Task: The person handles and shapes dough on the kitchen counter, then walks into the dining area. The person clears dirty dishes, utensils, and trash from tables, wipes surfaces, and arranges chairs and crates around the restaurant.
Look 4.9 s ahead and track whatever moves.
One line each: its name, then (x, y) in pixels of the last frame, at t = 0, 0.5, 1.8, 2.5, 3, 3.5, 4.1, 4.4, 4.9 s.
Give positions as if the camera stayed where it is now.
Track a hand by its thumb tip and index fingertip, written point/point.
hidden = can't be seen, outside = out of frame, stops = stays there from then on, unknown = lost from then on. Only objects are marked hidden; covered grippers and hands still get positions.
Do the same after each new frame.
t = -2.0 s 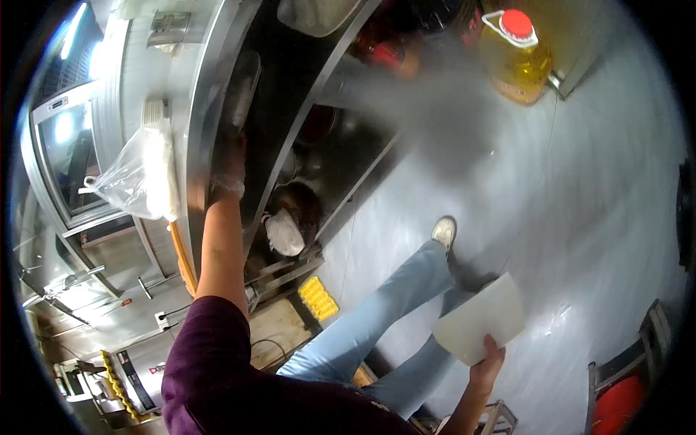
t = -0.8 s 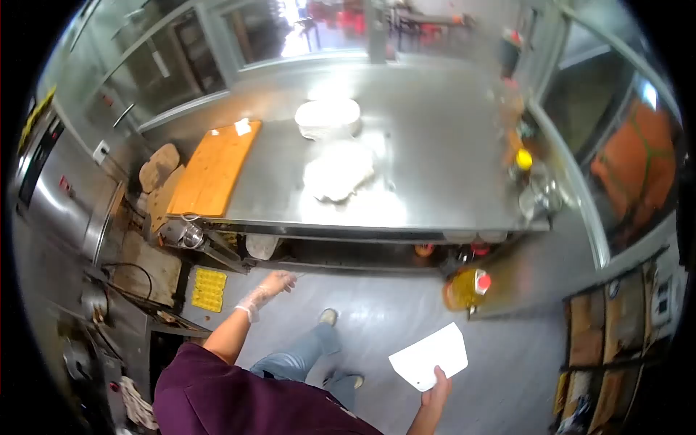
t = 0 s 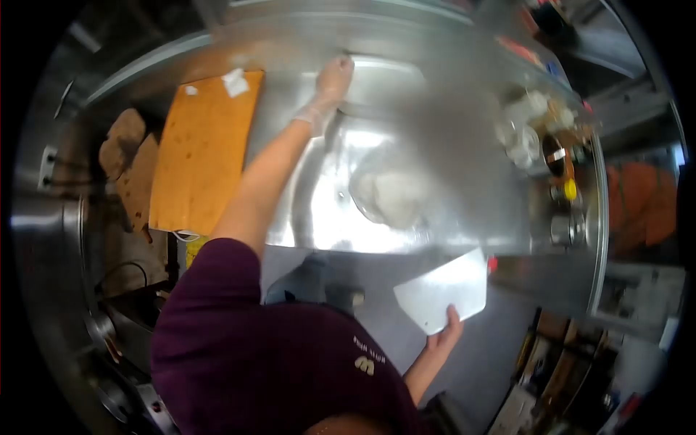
white plastic dough scraper: (443, 290) (517, 193) hidden hidden hidden hidden hidden hidden hidden
clear plastic bag: (394, 191) (394, 178) (389, 186) (392, 187) (398, 181) (391, 190) (388, 213) (396, 198) (396, 198)
white dough sheet: hidden hidden hidden (398, 200) (403, 179) (399, 178) (393, 199) (393, 198) (216, 187)
left hand: (350, 64)/(349, 65) (417, 196)/(418, 185) (387, 231)/(399, 200) (390, 187)/(383, 176) (407, 186)/(396, 159) (400, 191)/(395, 160) (391, 217)/(396, 193) (389, 229)/(383, 193) (199, 232)/(228, 187)
right hand: (451, 307)/(457, 294) (510, 213)/(506, 208) (458, 219)/(458, 211) (425, 174)/(425, 160) (420, 164)/(421, 151) (416, 185)/(420, 161) (415, 220)/(410, 202) (437, 231)/(429, 201) (149, 143)/(150, 113)

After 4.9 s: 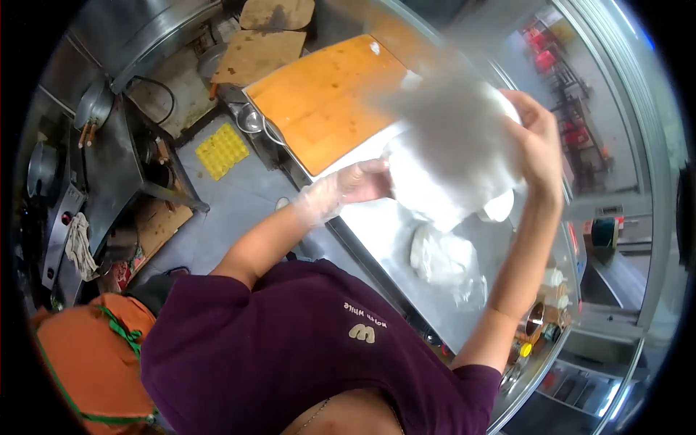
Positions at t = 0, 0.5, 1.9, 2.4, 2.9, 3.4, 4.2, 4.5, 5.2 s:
white dough sheet: (448, 163) (316, 112) (322, 118) (309, 79) (319, 78) (328, 76) stops
left hand: (383, 162)/(412, 158) (295, 101)/(306, 104) (298, 94)/(305, 100) (271, 76)/(276, 78) (212, 117)/(216, 116) (143, 175)/(149, 171) (123, 240)/(126, 231) (133, 244)/(140, 236) (181, 172)/(191, 175)
right hand: (495, 118)/(494, 98) (297, 115)/(316, 87) (357, 93)/(355, 93) (374, 18)/(378, 24) (340, 48)/(340, 42) outside (87, 109)/(85, 108) (102, 117)/(101, 116) (307, 123)/(314, 112)

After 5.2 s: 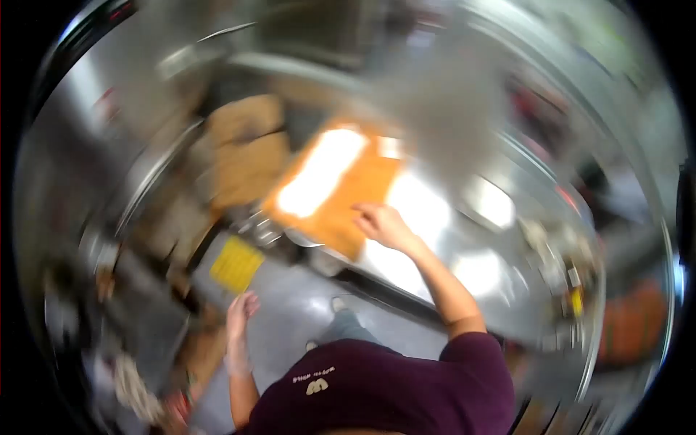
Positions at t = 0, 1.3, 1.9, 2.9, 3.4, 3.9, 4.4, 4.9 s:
clear plastic bag: (478, 274) (478, 274) (472, 274) (461, 265) (447, 266) (452, 263) (440, 255) (437, 254)
white dough sheet: hidden hidden hidden hidden hidden (503, 262) (493, 259) (487, 262)
left hand: (245, 295)/(252, 294) (518, 318)/(515, 320) (433, 234)/(434, 237) (497, 280)/(491, 280) (492, 283)/(485, 276) (516, 269)/(509, 261) (504, 260)/(497, 249) (496, 259)/(488, 246)
right hand: (359, 221)/(358, 210) (559, 356)/(560, 352) (494, 286)/(491, 289) (493, 275)/(492, 274) (488, 268)/(491, 265) (489, 270)/(489, 262) stops

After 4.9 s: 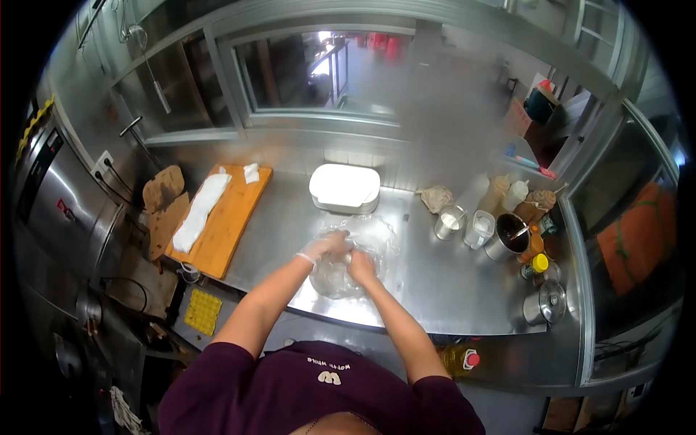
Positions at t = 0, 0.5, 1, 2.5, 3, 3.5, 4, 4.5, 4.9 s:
clear plastic bag: (348, 259) (340, 262) (283, 224) stops
white dough sheet: (348, 254) (327, 261) (346, 225) (201, 205) (222, 231) (224, 222) (226, 230) stops
left hand: (351, 248)/(347, 236) (319, 260)/(317, 257) (319, 253)/(308, 230) (161, 212)/(176, 207) (192, 224)/(202, 223) (197, 222)/(207, 220) (201, 229)/(210, 230) (207, 234)/(213, 230) (210, 232)/(212, 228)
right hand: (351, 264)/(351, 253) (336, 267)/(332, 260) (345, 219)/(349, 211) (185, 177)/(192, 175) (210, 219)/(216, 207) (204, 217)/(211, 217) (230, 244)/(220, 221) (222, 229)/(212, 215) (215, 210)/(217, 211)

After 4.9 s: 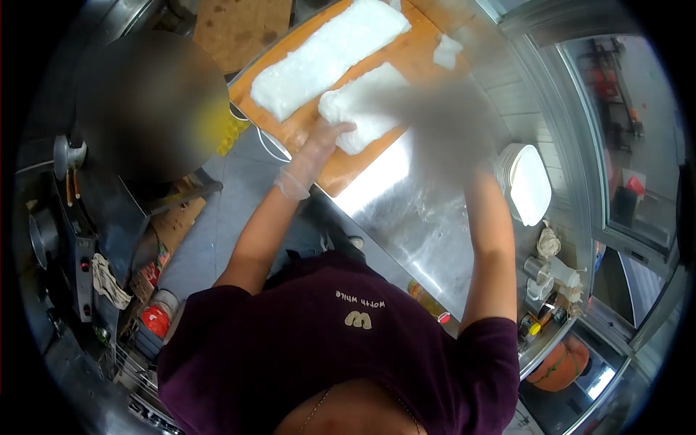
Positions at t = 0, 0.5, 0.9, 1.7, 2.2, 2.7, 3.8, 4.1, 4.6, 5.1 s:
white dough sheet: (364, 107) (360, 58) (334, 55) (354, 76) (354, 76) (354, 76) (354, 76) (354, 76) hidden hidden
left hand: (355, 125)/(352, 105) (304, 90)/(296, 72) (282, 99)/(279, 91) (441, 395)/(429, 397) (435, 421)/(431, 421) (490, 430)/(492, 427) (558, 363)/(558, 362) (574, 339)/(572, 339) (612, 276)/(610, 277) (624, 204)/(622, 204)
right hand: (397, 106)/(391, 99) (466, 0)/(458, 1) (401, 33)/(418, 29) (379, 421)/(381, 420) (388, 428)/(388, 426) (416, 431)/(417, 430) (524, 366)/(524, 363) (557, 338)/(556, 334) (550, 293)/(547, 295) (593, 222)/(592, 224)

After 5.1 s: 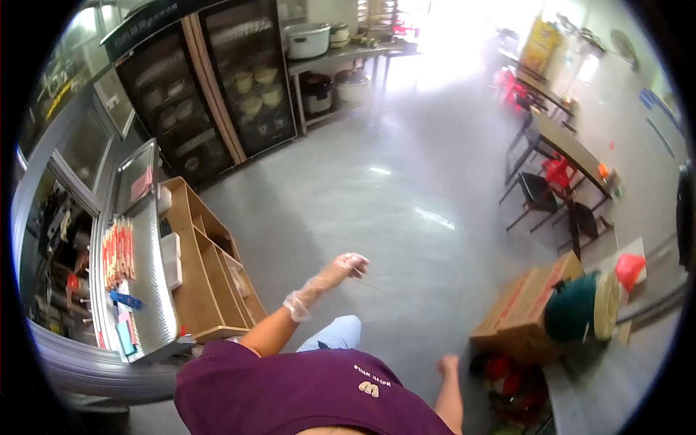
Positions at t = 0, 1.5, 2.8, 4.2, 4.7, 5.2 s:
left hand: (359, 257)/(366, 264) (349, 40)/(351, 41) (331, 46)/(329, 48) (452, 45)/(452, 48) (420, 56)/(421, 57) (428, 38)/(428, 40)
right hand: (442, 360)/(440, 363) (435, 115)/(436, 116) (401, 66)/(402, 68) (471, 84)/(471, 84) (459, 51)/(458, 52) (460, 65)/(461, 66)

